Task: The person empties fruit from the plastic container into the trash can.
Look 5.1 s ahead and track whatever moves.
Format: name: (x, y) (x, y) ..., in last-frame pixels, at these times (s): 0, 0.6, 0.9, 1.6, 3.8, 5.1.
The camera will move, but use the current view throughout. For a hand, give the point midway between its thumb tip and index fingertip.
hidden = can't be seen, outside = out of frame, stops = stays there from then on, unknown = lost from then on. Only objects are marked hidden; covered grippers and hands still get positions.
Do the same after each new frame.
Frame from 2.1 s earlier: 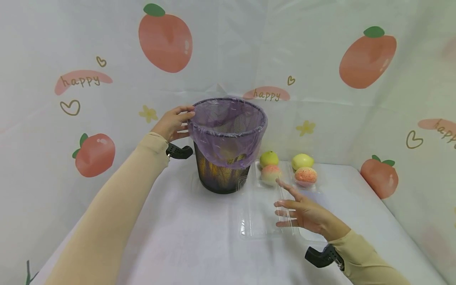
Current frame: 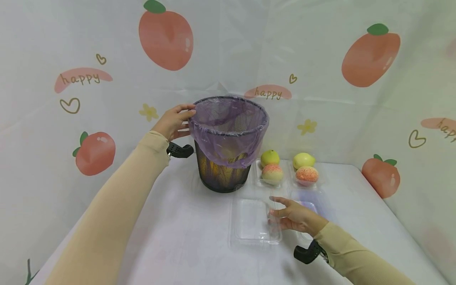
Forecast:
right hand: (268, 207) (268, 208) (268, 208) (278, 198) unknown

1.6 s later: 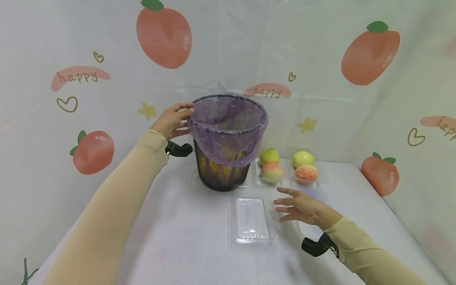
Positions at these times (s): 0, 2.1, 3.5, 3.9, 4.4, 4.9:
clear plastic container: (305, 171) (305, 171) hidden hidden hidden (313, 157)
yellow lemon: (303, 159) (303, 159) hidden hidden hidden (310, 145)
red-orange peach: (306, 173) (306, 173) hidden hidden hidden (313, 160)

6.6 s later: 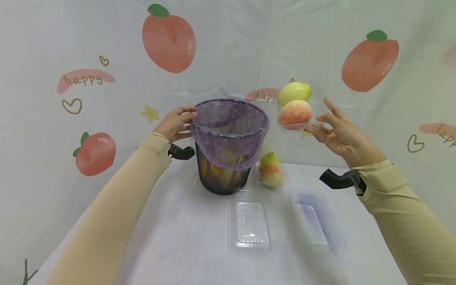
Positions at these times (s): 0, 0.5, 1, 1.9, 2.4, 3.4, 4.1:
clear plastic container: (298, 108) (292, 100) (288, 93) (277, 88) (275, 87) (271, 86) (270, 87)
yellow lemon: (295, 93) (290, 86) (285, 79) (273, 76) (270, 74) (264, 75) (262, 76)
red-orange peach: (295, 115) (289, 107) (283, 101) (274, 99) (272, 98) (269, 98) (268, 100)
right hand: (320, 107) (311, 97) (304, 89) (292, 85) (288, 83) (283, 82) (281, 82)

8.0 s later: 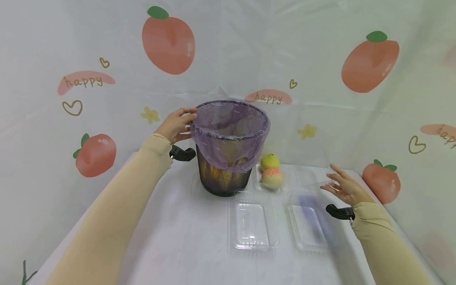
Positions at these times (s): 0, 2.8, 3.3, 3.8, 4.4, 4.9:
clear plastic container: (312, 167) (307, 179) stops

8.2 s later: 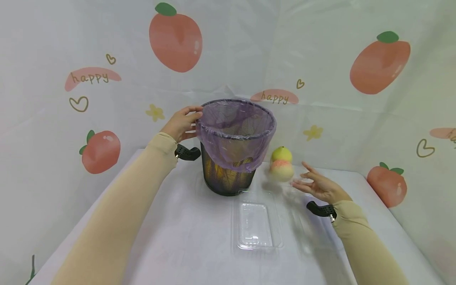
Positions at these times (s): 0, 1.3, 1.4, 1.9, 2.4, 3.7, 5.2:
clear plastic container: hidden (311, 139) (312, 135) (315, 116) (309, 104) (291, 89) (274, 84)
yellow-green lemon: hidden (311, 124) (311, 120) (315, 100) (308, 89) (287, 80) (273, 78)
pale yellow-pink peach: hidden (307, 142) (308, 138) (309, 121) (302, 111) (284, 104) (268, 105)

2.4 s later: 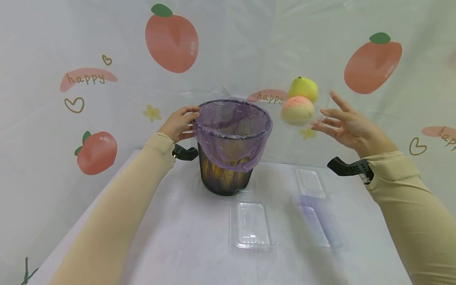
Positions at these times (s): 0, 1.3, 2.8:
clear plastic container: (304, 104) (286, 89) (270, 84)
yellow-green lemon: (304, 89) (282, 80) (269, 78)
pale yellow-pink peach: (298, 111) (279, 104) (264, 105)
right hand: (325, 100) (297, 83) (279, 83)

